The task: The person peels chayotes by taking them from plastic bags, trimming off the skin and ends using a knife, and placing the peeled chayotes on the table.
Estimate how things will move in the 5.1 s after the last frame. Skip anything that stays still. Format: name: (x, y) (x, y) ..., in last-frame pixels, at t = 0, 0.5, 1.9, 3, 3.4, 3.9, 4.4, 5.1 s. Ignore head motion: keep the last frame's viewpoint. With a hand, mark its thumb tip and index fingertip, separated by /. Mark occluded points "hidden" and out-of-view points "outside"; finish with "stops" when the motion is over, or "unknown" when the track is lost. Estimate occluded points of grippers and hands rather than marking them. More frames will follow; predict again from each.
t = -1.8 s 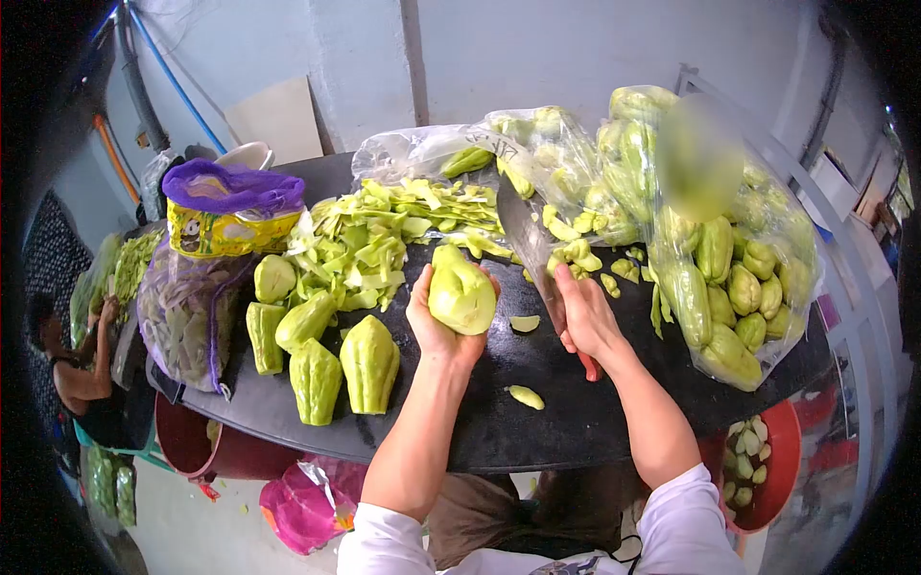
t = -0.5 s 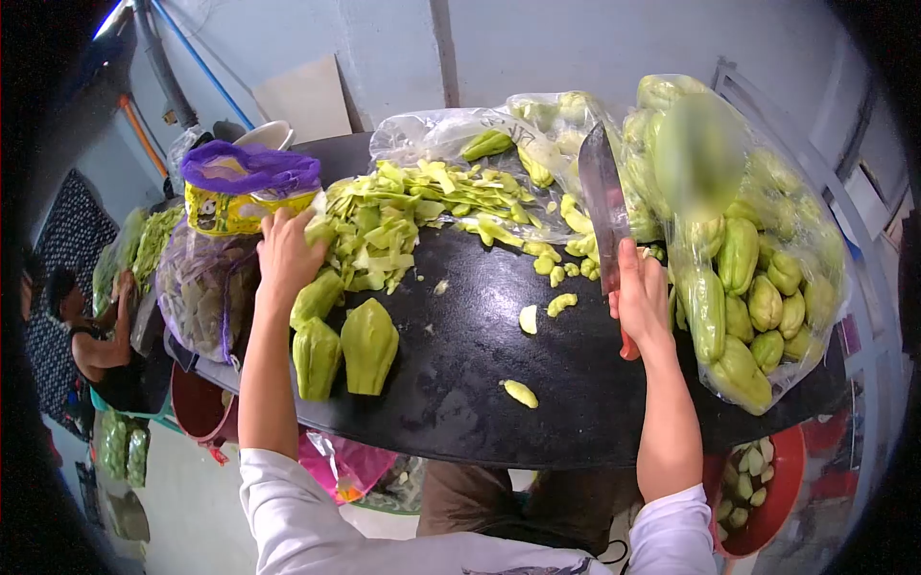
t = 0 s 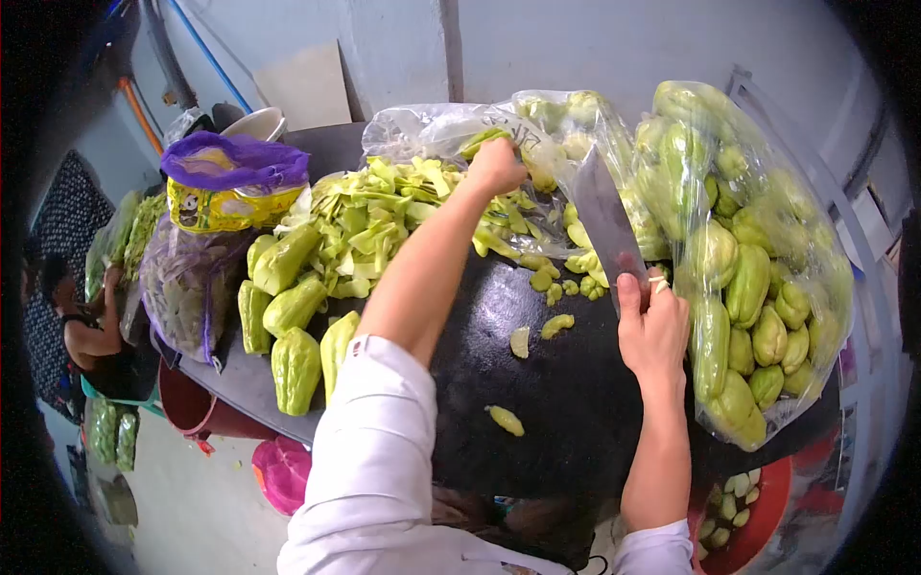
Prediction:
large knife with red handle: (612, 237) (618, 231) (587, 237) (492, 320) (520, 283) (565, 254) (482, 314) (601, 259)
green chayote: (484, 141) (496, 143) (491, 280) (489, 312) (475, 337) (472, 314) (497, 284) (467, 298)
left hand: (515, 168)/(513, 156) (504, 156)/(490, 148) (535, 324)/(509, 255) (467, 306)/(512, 331) (457, 325)/(506, 321) (496, 334)/(507, 287) (518, 323)/(488, 265) (507, 315)/(479, 260)
right hand: (619, 273)/(630, 291) (621, 272)/(644, 288) (580, 313)/(602, 298) (544, 328)/(569, 326) (575, 308)/(589, 308) (605, 295)/(611, 289) (537, 321)/(559, 320) (615, 286)/(624, 285)

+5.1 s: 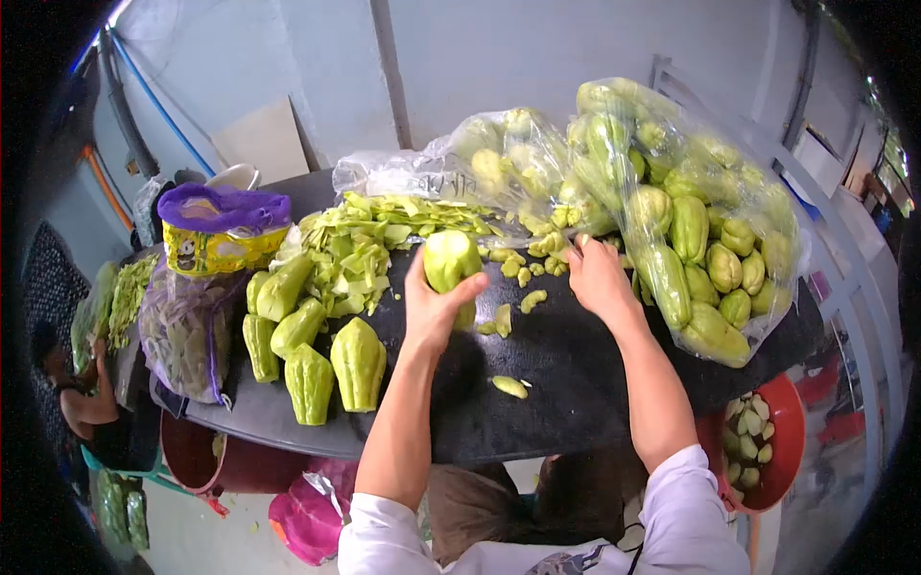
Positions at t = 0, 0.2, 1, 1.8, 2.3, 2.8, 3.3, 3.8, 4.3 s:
large knife with red handle: (554, 233) (548, 234) (468, 259) (546, 228) (535, 232) (540, 222) (578, 216) stops
green chayote: (453, 273) (427, 263) (456, 268) (387, 255) (216, 293) (228, 317) (233, 331) stops
clear plastic bag with black writing: (466, 172) (466, 172) (466, 172) (466, 172) (466, 172) (466, 172) (466, 172) (478, 144) (462, 150)
left hand: (487, 278)/(457, 246) (469, 273)/(420, 233) (447, 265)/(449, 257) (352, 254)/(367, 230) (230, 291)/(202, 277) (241, 305)/(229, 302) (468, 220)/(469, 201) (507, 133)/(505, 115) (488, 140)/(481, 123)
right hand: (570, 250)/(578, 249) (560, 256)/(568, 257) (504, 278)/(518, 270) (556, 261)/(566, 263) (551, 266)/(559, 266) (564, 262)/(574, 263) (593, 247)/(603, 249) stops

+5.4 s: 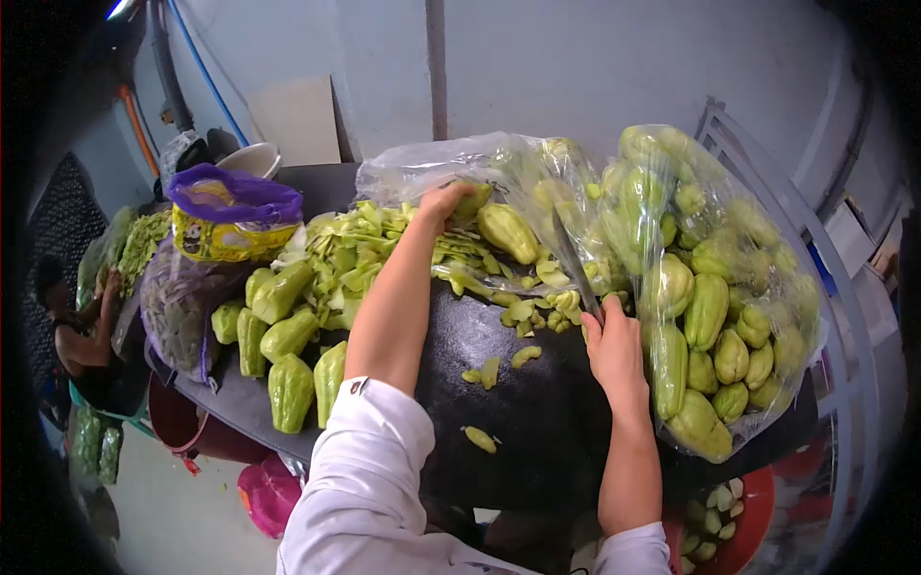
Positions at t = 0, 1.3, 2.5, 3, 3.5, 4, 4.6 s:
large knife with red handle: (577, 273) (552, 297) (547, 293) (532, 294) (509, 297) stops
green sprouted chayote: (469, 198) (499, 357) (474, 309) (493, 345) (485, 351) (488, 350) (496, 337)
pale yellow-green chayote: (508, 231) (486, 261) stops
clear plastic bag with black writing: (489, 172) (484, 194) stops
left hand: (472, 189)/(465, 193) (469, 398)/(503, 314) (445, 292)/(482, 286) (474, 312)/(506, 309) (464, 318)/(495, 309) (458, 320)/(488, 313) (452, 302)/(499, 302)
right hand: (589, 317)/(603, 317) (507, 400)/(549, 358) (512, 356)/(555, 328) (482, 394)/(542, 350) (470, 398)/(532, 351) (468, 395)/(536, 356) (499, 371)/(514, 340)

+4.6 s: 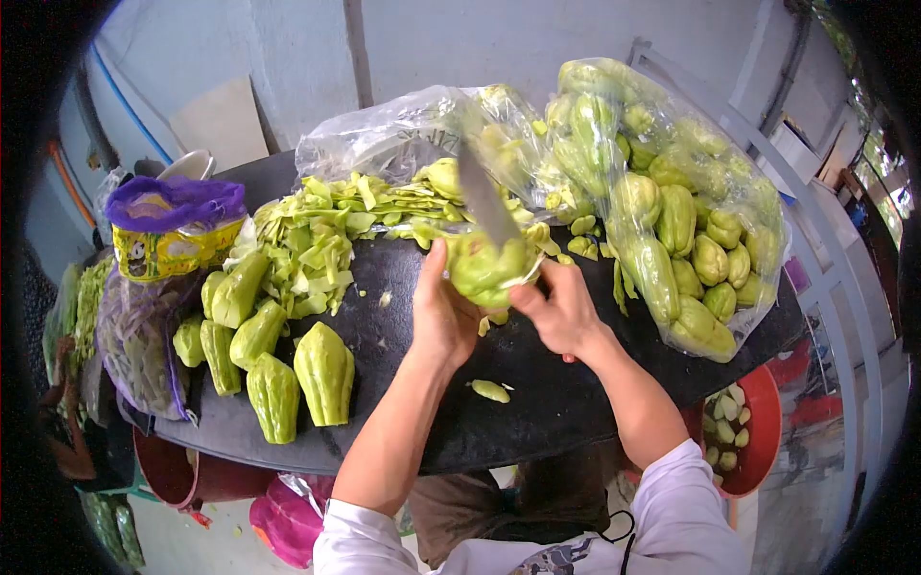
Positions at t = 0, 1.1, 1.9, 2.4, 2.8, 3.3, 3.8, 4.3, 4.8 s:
large knife with red handle: (497, 223) (514, 215) (518, 220) (549, 209) (518, 205) (506, 211) (478, 226) (468, 234) (448, 262)
green sprouted chayote: (486, 269) (484, 250) (456, 245) (468, 255) (484, 272) (485, 277) (481, 275) (473, 274) (464, 264)
left hand: (433, 238)/(479, 233) (468, 245)/(447, 226) (432, 240)/(434, 231) (435, 238)/(459, 231) (462, 246)/(465, 242) (448, 249)/(463, 248) (445, 248)/(456, 246) (442, 245)/(453, 249) (420, 236)/(426, 235)
right hand: (506, 295)/(505, 269) (525, 257)/(523, 285) (525, 254)/(539, 282) (519, 268)/(545, 237) (494, 310)/(535, 271) (489, 312)/(536, 274) (483, 306)/(527, 282) (484, 291)/(516, 295) (473, 310)/(509, 306)

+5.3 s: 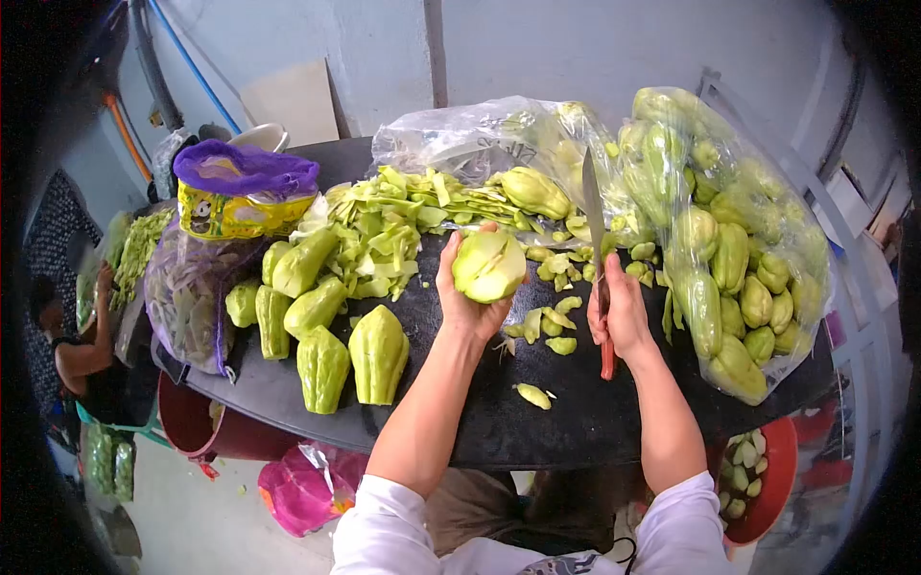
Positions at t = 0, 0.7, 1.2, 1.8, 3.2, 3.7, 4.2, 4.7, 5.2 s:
large knife with red handle: (597, 241) (615, 240) (625, 233) (664, 211) (656, 202) (641, 218) (593, 247) (569, 254) (592, 235)
green sprouted chayote: (488, 266) (311, 217) (244, 252) (243, 276) stops
green sprouted chayote: hidden hidden hidden hidden hidden (566, 217) (549, 314) (538, 302) (531, 282)
left hand: (443, 230)/(491, 227) (301, 221)/(285, 204) (247, 252)/(228, 250) (492, 204)/(488, 185) (605, 197)/(586, 172) (564, 258)/(549, 189) (517, 347)/(551, 270) (515, 338)/(536, 261) (496, 250)/(535, 254)
right hand: (614, 255)/(603, 307) (637, 242)/(616, 298) (644, 239)/(622, 280) (662, 234)/(657, 260) (655, 239)/(666, 254) (628, 255)/(635, 272) (587, 344)/(596, 302) (583, 321)/(581, 308) (612, 255)/(602, 282)

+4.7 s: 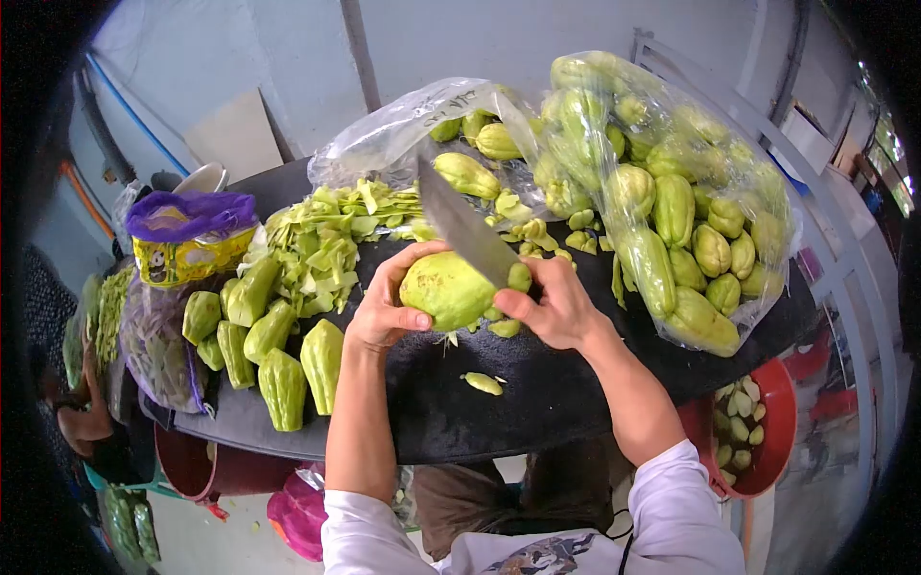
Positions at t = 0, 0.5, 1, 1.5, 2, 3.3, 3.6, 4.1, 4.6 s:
large knife with red handle: (473, 237) (509, 213) (488, 220) (483, 219) (530, 213) (479, 224) (476, 226) (445, 243) (444, 238)
green sprouted chayote: (453, 290) (453, 271) (455, 278) (456, 283) (459, 286) (455, 286) (456, 287) (449, 299) (454, 274)
left hand: (431, 329)/(448, 250) (409, 246)/(455, 243) (429, 244)/(463, 244) (428, 251)/(465, 248) (438, 259)/(462, 249) (432, 256)/(463, 238) (433, 258)/(464, 239) (422, 262)/(445, 241) (400, 241)/(451, 237)
right hand: (492, 301)/(502, 288) (530, 229)/(531, 258) (474, 319)/(511, 271) (467, 344)/(496, 262) (523, 369)/(530, 287) (464, 349)/(497, 272) (462, 350)/(504, 280) (450, 342)/(498, 292) (458, 316)/(486, 290)

